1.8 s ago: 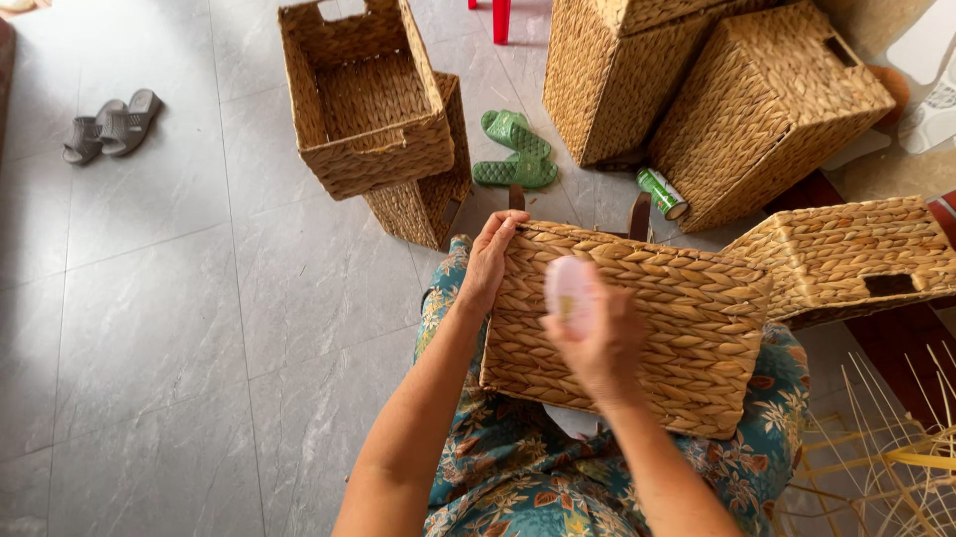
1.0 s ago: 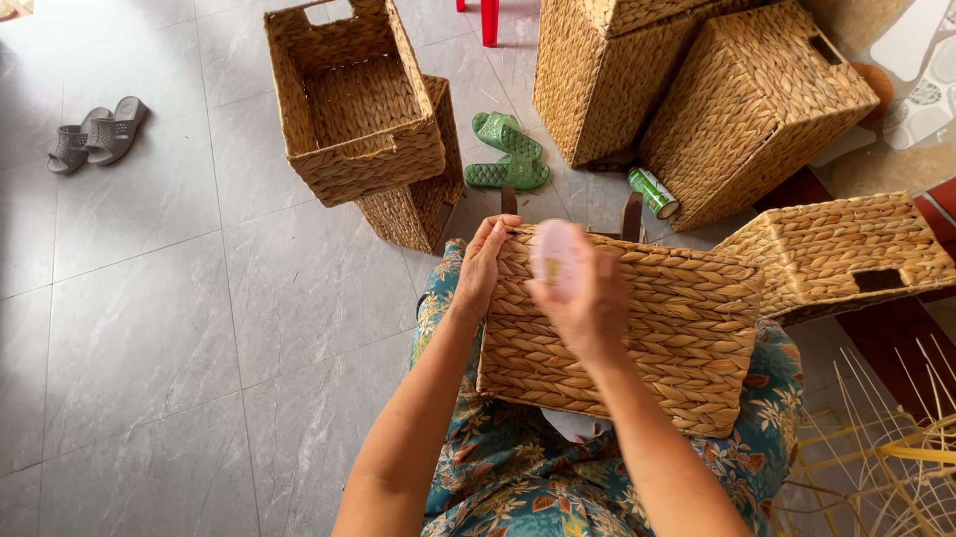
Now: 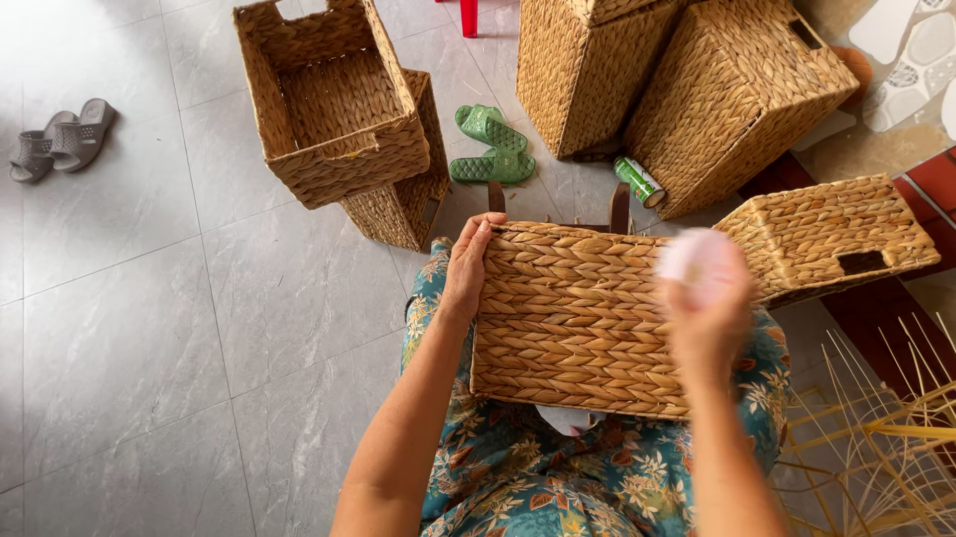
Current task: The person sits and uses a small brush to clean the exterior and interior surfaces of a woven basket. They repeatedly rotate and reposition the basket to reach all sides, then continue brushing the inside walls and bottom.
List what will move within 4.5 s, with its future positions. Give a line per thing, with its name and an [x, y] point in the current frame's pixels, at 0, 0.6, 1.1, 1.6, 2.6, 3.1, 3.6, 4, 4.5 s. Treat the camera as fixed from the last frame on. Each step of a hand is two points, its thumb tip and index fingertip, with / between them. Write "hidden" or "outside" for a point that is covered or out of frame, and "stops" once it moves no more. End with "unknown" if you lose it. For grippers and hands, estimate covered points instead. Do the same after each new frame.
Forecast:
pink oval scrub brush: [696, 268] [507, 265] [695, 276] [653, 258] [751, 306] [529, 308] [598, 324] [617, 341] [494, 360]
right hand: [663, 278]/[724, 253] [489, 291]/[535, 239] [662, 277]/[730, 256] [621, 268]/[684, 237] [697, 305]/[779, 286] [507, 331]/[554, 282] [564, 339]/[622, 302] [593, 356]/[650, 325] [485, 389]/[523, 334]

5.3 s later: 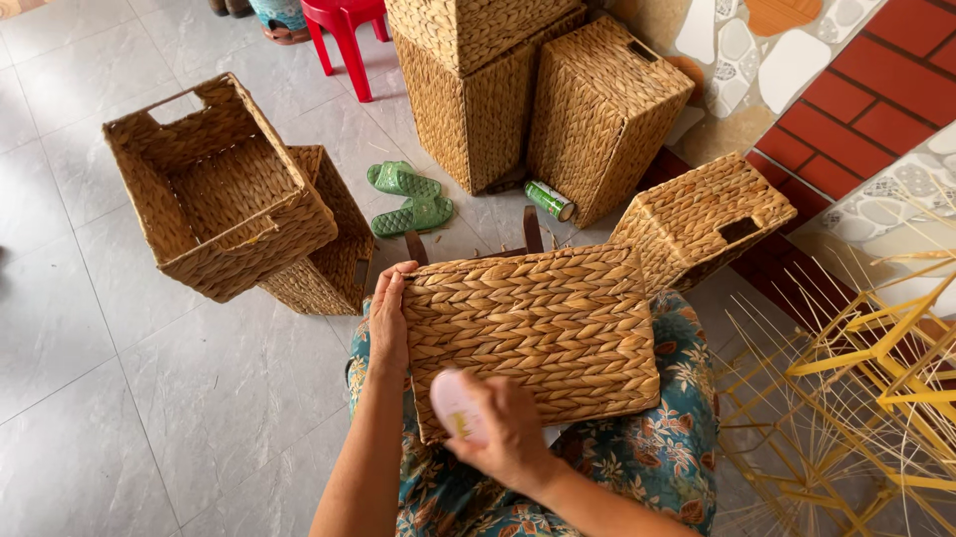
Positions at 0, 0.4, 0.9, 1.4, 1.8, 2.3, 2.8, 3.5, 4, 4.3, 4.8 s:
rectangular woven basket: [530, 340] [529, 340] [531, 338] [529, 334] [525, 335] [532, 333] [534, 332] [523, 327] [519, 322] [513, 325] [552, 327]
pink oval scrub brush: [460, 407] [658, 351] [469, 360] [528, 326] [583, 294] [421, 314] [665, 269] [668, 321] [449, 419] [677, 362] [690, 314]
left hand: [396, 274]/[412, 268] [394, 278]/[410, 271] [392, 275]/[407, 268] [392, 275]/[408, 268] [385, 279]/[402, 270] [389, 275]/[405, 265] [393, 277]/[410, 268] [385, 277]/[401, 268] [377, 277]/[393, 269] [376, 279]/[391, 271] [387, 307]/[400, 301]
right hand: [455, 435]/[474, 375] [619, 369]/[667, 331] [463, 384]/[484, 328] [504, 348]/[543, 302] [561, 313]/[604, 272] [418, 341]/[452, 281] [629, 282]/[687, 250] [635, 335]/[692, 300] [447, 459]/[464, 387] [647, 381]/[703, 344] [686, 263]/[654, 254]

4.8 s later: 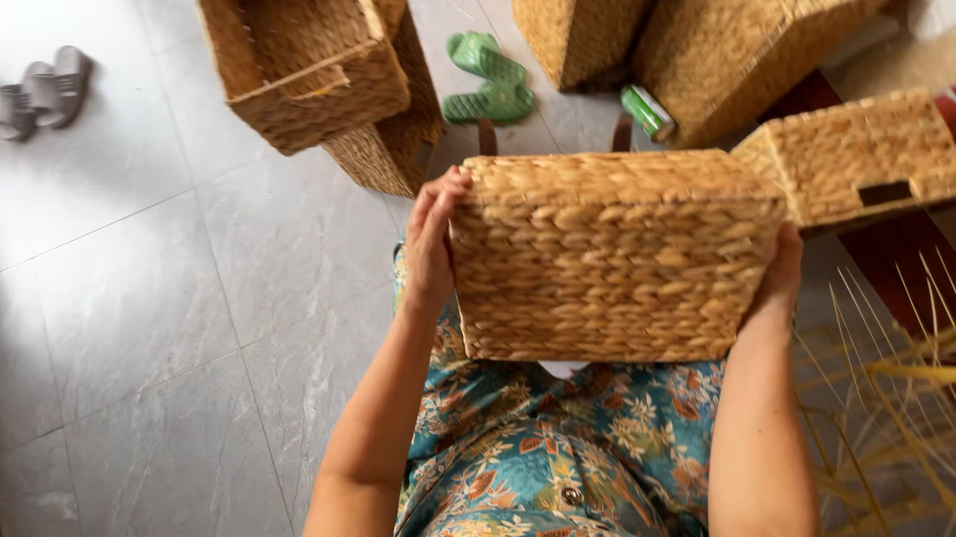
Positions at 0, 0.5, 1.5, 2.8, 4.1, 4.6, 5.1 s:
rectangular woven basket: [615, 257] [636, 266] [649, 350] [633, 256] [637, 261] [638, 260] [630, 255]
pink oval scrub brush: [781, 279] [821, 226] [836, 256] [810, 285] [506, 294] [601, 297] [650, 300]
left hand: [447, 196]/[461, 193] [406, 203]/[416, 186] [459, 233]/[478, 218] [485, 238]/[483, 248] [473, 260]/[481, 269] stops
right hand: [796, 220]/[758, 201] [817, 228]/[781, 196] [850, 300]/[824, 247] [832, 303]/[846, 260] [507, 303]/[524, 290] [595, 305]/[600, 290] [635, 310]/[654, 292]

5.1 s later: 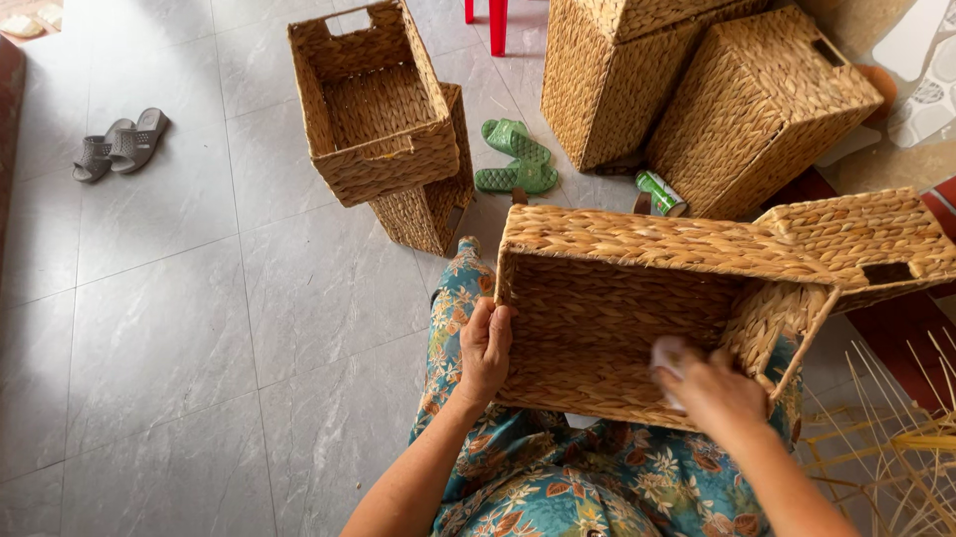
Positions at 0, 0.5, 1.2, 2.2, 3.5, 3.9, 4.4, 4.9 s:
rectangular woven basket: [654, 316] [659, 317] [664, 304] [617, 318] [613, 312] [633, 320] [617, 313] [641, 317]
pink oval scrub brush: [669, 365] [531, 347] [566, 350] [657, 363] [551, 359] [601, 365] [655, 369] [533, 354]
left hand: [503, 309]/[511, 321] [508, 301]/[514, 314] [533, 293]/[533, 305] [480, 316]/[490, 324] [475, 310]/[485, 320] [489, 307]/[498, 315] [479, 308]/[487, 316] [497, 301]/[501, 314]
right hand: [655, 375]/[673, 358] [532, 362]/[546, 343] [563, 355]/[577, 334] [634, 390]/[639, 364] [549, 379]/[548, 358] [589, 378]/[593, 361] [632, 382]/[649, 362] [531, 365]/[540, 346]

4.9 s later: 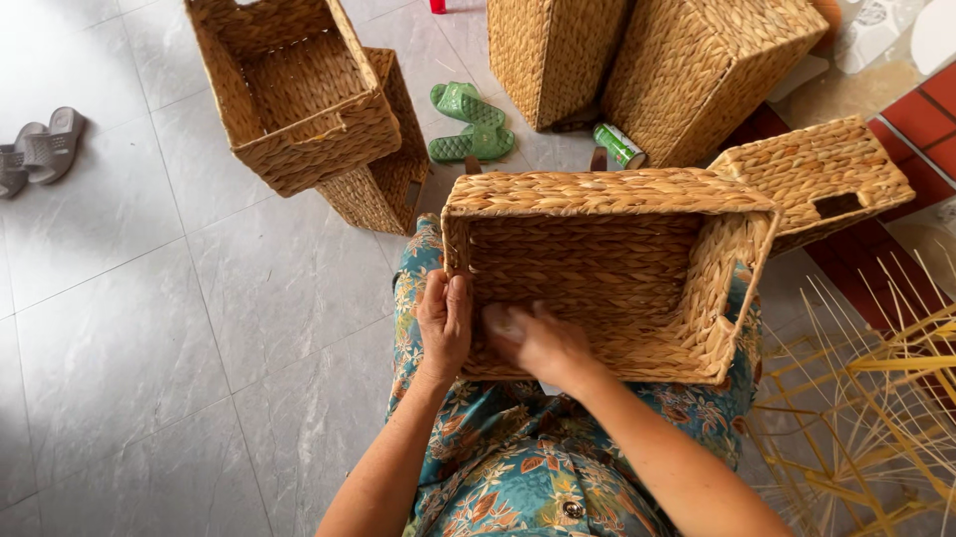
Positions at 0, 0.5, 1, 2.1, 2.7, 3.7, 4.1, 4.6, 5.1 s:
rectangular woven basket: [603, 276] [608, 278] [601, 276] [608, 277] [617, 263] [567, 221] [571, 244] [598, 239] [593, 240]
pink oval scrub brush: [503, 324] [583, 318] [616, 314] [554, 319] [631, 312] [546, 322] [531, 348] [519, 334] [557, 325]
left hand: [459, 277]/[465, 289] [463, 276]/[472, 279] [458, 281]/[467, 286] [472, 277]/[473, 278] [483, 296]/[484, 279] [516, 160]/[534, 135] [506, 165]/[485, 95] [492, 249]/[466, 185] [490, 258]/[466, 191]
right hand: [502, 335]/[511, 315] [573, 333]/[584, 315] [609, 333]/[601, 309] [545, 333]/[563, 325] [622, 319]/[630, 283] [545, 348]/[571, 342] [526, 366]/[545, 329] [518, 353]/[527, 306] [554, 342]/[570, 303]

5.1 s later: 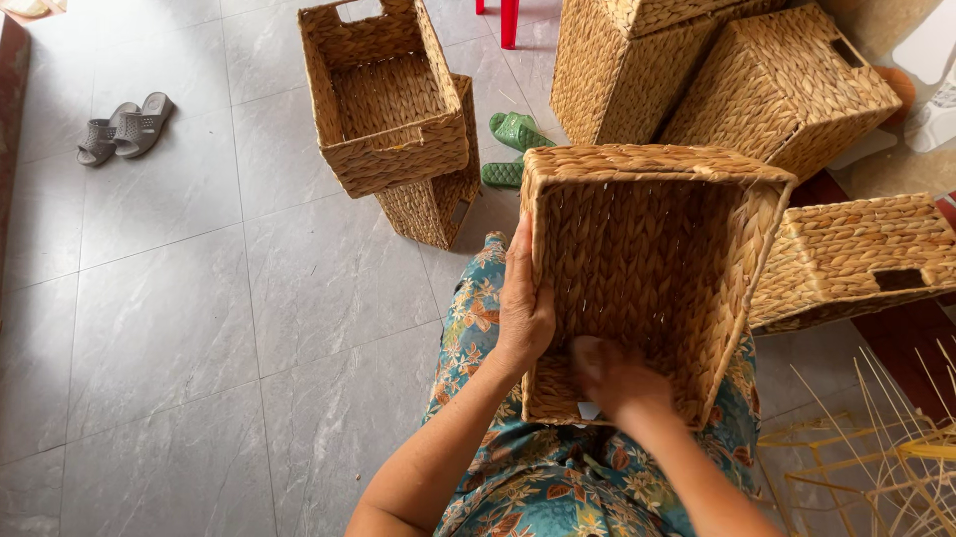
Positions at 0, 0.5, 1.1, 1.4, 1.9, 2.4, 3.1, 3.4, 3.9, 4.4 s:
pink oval scrub brush: [589, 361] [633, 359] [635, 359] [556, 369] [599, 372] [641, 369] [634, 360] [555, 359] [578, 361] [623, 362]
right hand: [584, 378]/[605, 341] [615, 374]/[643, 346] [617, 376]/[645, 348] [557, 388]/[562, 343] [586, 394]/[612, 363] [625, 390]/[653, 353] [616, 377]/[635, 341] [550, 383]/[564, 337] [574, 380]/[587, 339] [606, 380]/[630, 346]

